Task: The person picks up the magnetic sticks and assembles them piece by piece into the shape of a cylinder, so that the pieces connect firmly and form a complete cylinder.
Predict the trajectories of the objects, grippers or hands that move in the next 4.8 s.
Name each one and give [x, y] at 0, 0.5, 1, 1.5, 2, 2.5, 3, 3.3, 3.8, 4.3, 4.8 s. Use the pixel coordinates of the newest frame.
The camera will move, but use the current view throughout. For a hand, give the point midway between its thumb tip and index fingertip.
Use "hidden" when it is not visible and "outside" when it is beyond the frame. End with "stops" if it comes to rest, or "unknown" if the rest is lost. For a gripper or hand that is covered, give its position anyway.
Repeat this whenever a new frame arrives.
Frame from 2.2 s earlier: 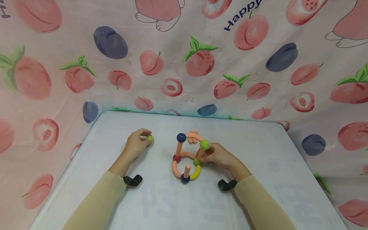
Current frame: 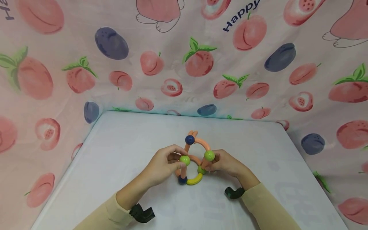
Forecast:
magnetic stick and ball frame: [194, 162] [192, 162] [188, 163] stops
green magnetic ball: [185, 160] [183, 158] [177, 155] [172, 155] stops
left hand: [188, 159] [186, 156] [181, 153] [176, 153] stops
right hand: [204, 167] [202, 169] [197, 173] [197, 171] [203, 154] [200, 136] [196, 132] [196, 136] [201, 141] [199, 142] [193, 130]

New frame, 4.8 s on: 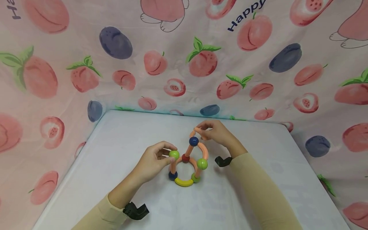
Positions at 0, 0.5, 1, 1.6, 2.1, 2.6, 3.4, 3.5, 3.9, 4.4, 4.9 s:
curved peach magnetic stick: [200, 132] [192, 126] [182, 129] [179, 134] [179, 138] [180, 140] stops
right hand: [196, 130] [191, 126] [185, 129] [182, 134] [181, 137] [181, 138] [180, 139] [180, 139] [180, 140] [185, 129] [194, 139]

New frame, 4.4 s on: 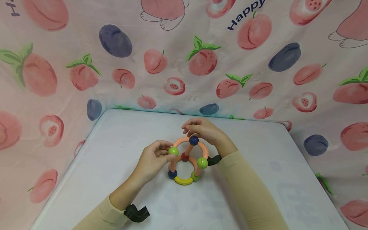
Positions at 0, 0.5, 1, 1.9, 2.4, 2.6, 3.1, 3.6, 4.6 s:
green magnetic ball: [173, 151] [174, 152] [174, 155] [177, 158] [177, 159] [176, 160] stops
curved peach magnetic stick: [181, 140] [181, 141] [179, 141] [175, 143] [175, 145] [173, 146] stops
curved peach magnetic stick: [191, 134] [191, 134] [191, 134] [191, 134] [191, 134] [191, 134] [191, 134] [197, 135] [212, 142]
left hand: [175, 150] [176, 152] [176, 155] [172, 143] [187, 133] stops
right hand: [184, 128] [194, 138] [190, 136] [188, 132] [198, 130] [198, 131] [192, 133] [195, 139] [212, 139]

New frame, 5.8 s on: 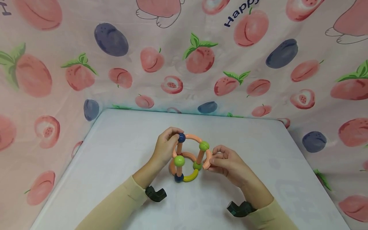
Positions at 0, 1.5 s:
curved peach magnetic stick: [208, 160] [197, 158]

